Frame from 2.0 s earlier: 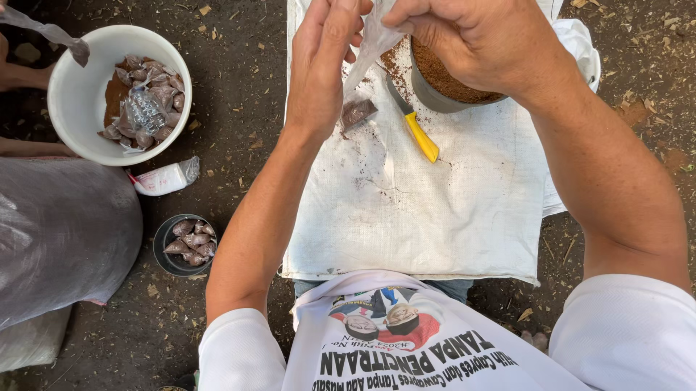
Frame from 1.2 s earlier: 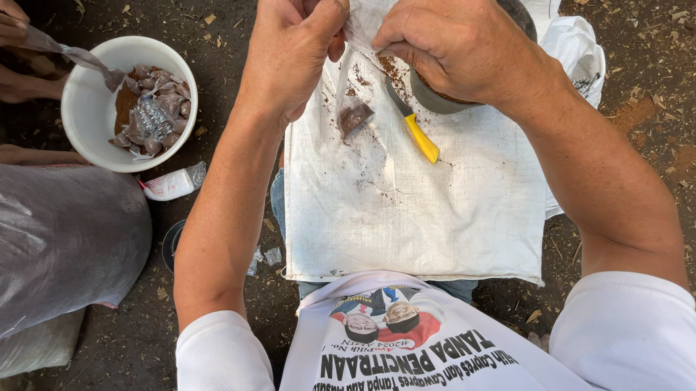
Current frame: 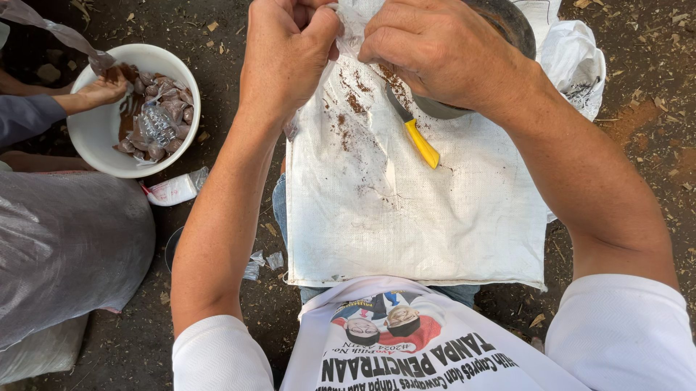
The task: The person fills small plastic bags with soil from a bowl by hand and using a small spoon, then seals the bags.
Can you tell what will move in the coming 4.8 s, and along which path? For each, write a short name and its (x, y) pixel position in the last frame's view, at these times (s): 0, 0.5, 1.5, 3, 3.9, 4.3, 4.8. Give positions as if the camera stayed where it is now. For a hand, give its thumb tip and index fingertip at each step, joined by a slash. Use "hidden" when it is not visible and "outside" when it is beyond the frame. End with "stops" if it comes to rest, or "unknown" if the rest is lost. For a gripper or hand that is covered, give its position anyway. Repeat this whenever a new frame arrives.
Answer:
long clear plastic bag with soil: (346, 38) (361, 39) (375, 100) (395, 166) (410, 185) (426, 201) (419, 194)
left hand: (331, 10)/(341, 19) (344, 19)/(345, 10) (371, 93)/(363, 59) (389, 167)/(391, 157) (407, 206)/(411, 191) (406, 215)/(419, 200) (400, 211)/(404, 196)
right hand: (377, 58)/(377, 58) (389, 63)/(392, 53) (391, 124)/(404, 116) (413, 175)/(412, 160) (439, 196)/(435, 189) (441, 211)/(439, 200) (432, 217)/(431, 200)

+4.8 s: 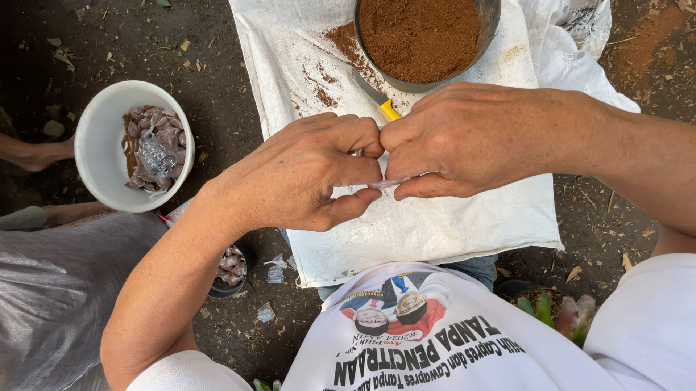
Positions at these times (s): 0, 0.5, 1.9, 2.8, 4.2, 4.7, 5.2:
long clear plastic bag with soil: (387, 184) (391, 230) (397, 201) (389, 181) (403, 189) (403, 177) (388, 175)
left hand: (370, 205)/(370, 189) (372, 234)/(365, 216) (369, 223)/(375, 207) (380, 183)/(390, 169) (372, 193)/(378, 158) (370, 191)/(365, 129) (365, 184)/(357, 120)
right hand: (407, 203)/(402, 186) (415, 247)/(407, 230) (422, 198)/(440, 184) (413, 191)/(414, 170) (430, 179)/(436, 131) (436, 167)/(458, 107) (424, 183)/(416, 138)

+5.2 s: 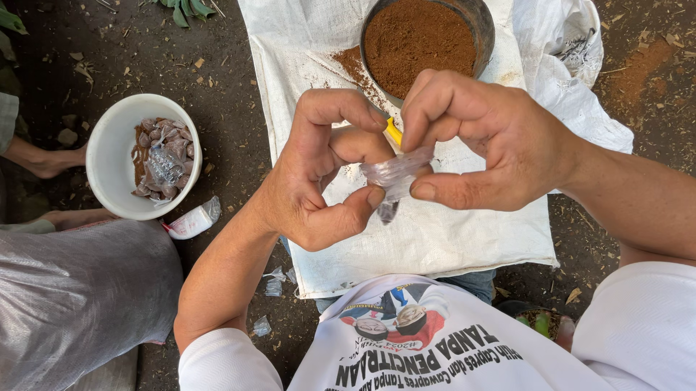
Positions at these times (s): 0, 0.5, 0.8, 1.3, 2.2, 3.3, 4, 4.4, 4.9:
long clear plastic bag with soil: (394, 181) (383, 176) (375, 187) (391, 208) (391, 160) (403, 192) (394, 199) (401, 226) (419, 234)
left hand: (372, 190)/(366, 128) (359, 181)/(360, 125) (369, 189)/(380, 138) (369, 203)/(383, 170) (370, 185)/(384, 133) (380, 204)/(397, 170) (383, 203)/(392, 176) (388, 218)/(396, 190) (393, 233)/(408, 194)
right hand: (427, 190)/(420, 147) (406, 204)/(403, 177) (409, 209)/(400, 188) (417, 240)/(409, 210) (418, 175)/(413, 176) (427, 189)/(424, 182) (416, 221)/(418, 201) (430, 245)/(428, 218) (439, 241)/(443, 232)

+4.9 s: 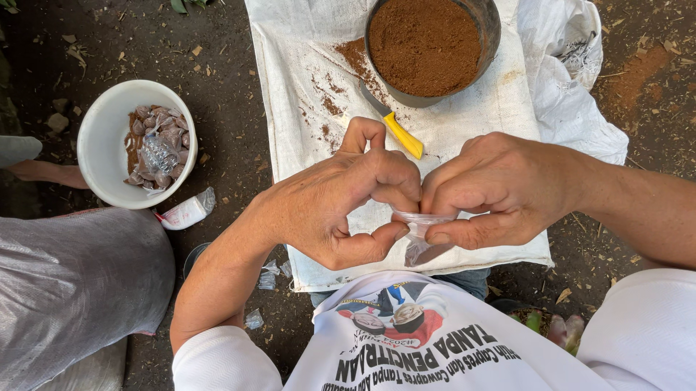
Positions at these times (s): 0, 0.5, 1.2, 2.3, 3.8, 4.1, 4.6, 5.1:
long clear plastic bag with soil: (422, 235) (421, 208) (427, 215) (414, 201) (419, 224) (405, 195) (434, 236) (433, 267)
left hand: (396, 233)/(413, 194) (388, 213)/(395, 165) (389, 210)/(379, 158) (389, 206)/(410, 150) (400, 216)/(415, 158) (395, 204)/(400, 143) (403, 232)/(407, 174) (415, 261)/(429, 201)
right hand: (441, 242)/(445, 233) (433, 211)/(425, 201) (440, 191)/(433, 157) (434, 229)/(433, 203) (431, 227)/(457, 211) (422, 208)/(422, 193) (431, 235)/(437, 213) (449, 266)/(465, 240)

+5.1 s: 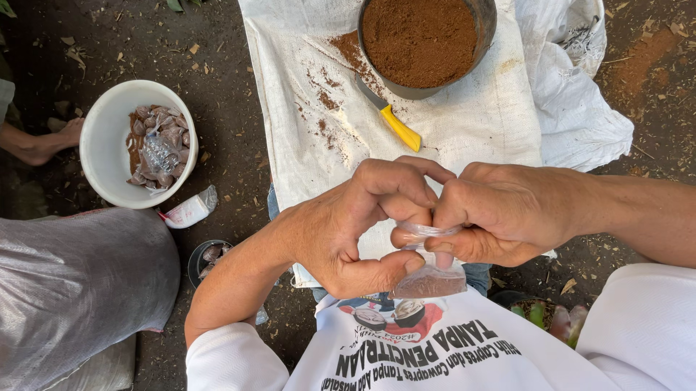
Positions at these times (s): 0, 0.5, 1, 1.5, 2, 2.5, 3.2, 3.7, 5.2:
long clear plastic bag with soil: (428, 261) (431, 240) (426, 242) (440, 269) (436, 259) (431, 247) (405, 142) (398, 141) (384, 131)
left hand: (410, 256)/(421, 195) (413, 237)/(423, 172) (410, 246)/(419, 189) (420, 300)/(446, 217) (412, 281)/(442, 206) (405, 259)/(440, 187) (421, 186)/(381, 108) (396, 173)/(384, 143) (358, 160)/(349, 150)
right hand: (444, 261)/(459, 234) (447, 240)/(457, 215) (436, 248)/(398, 204) (450, 277)/(431, 247) (449, 274)/(455, 250) (461, 272)/(452, 231) (426, 148)/(439, 112) (431, 115)/(442, 76) (434, 92)/(453, 78)

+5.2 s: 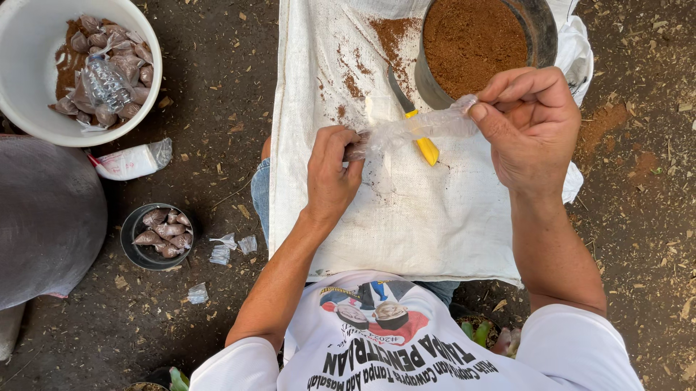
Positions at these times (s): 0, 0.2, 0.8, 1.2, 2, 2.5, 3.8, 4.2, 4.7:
long clear plastic bag with soil: (405, 130) (396, 128) (415, 125) (399, 118) (399, 83) (393, 74) (412, 51) (409, 52) (407, 45)
left hand: (359, 150)/(356, 138) (369, 148)/(356, 136) (381, 161)/(371, 127) (408, 143)/(383, 119) (388, 85)/(385, 77) (387, 49)/(368, 40) (423, 10)/outside (421, 7)/outside (416, 2)/outside
right hand: (475, 108)/(501, 102) (499, 108)/(525, 97) (481, 89)/(469, 78) (409, 111)/(411, 95) (428, 72)/(430, 69) (428, 80)/(434, 31) outside outside outside

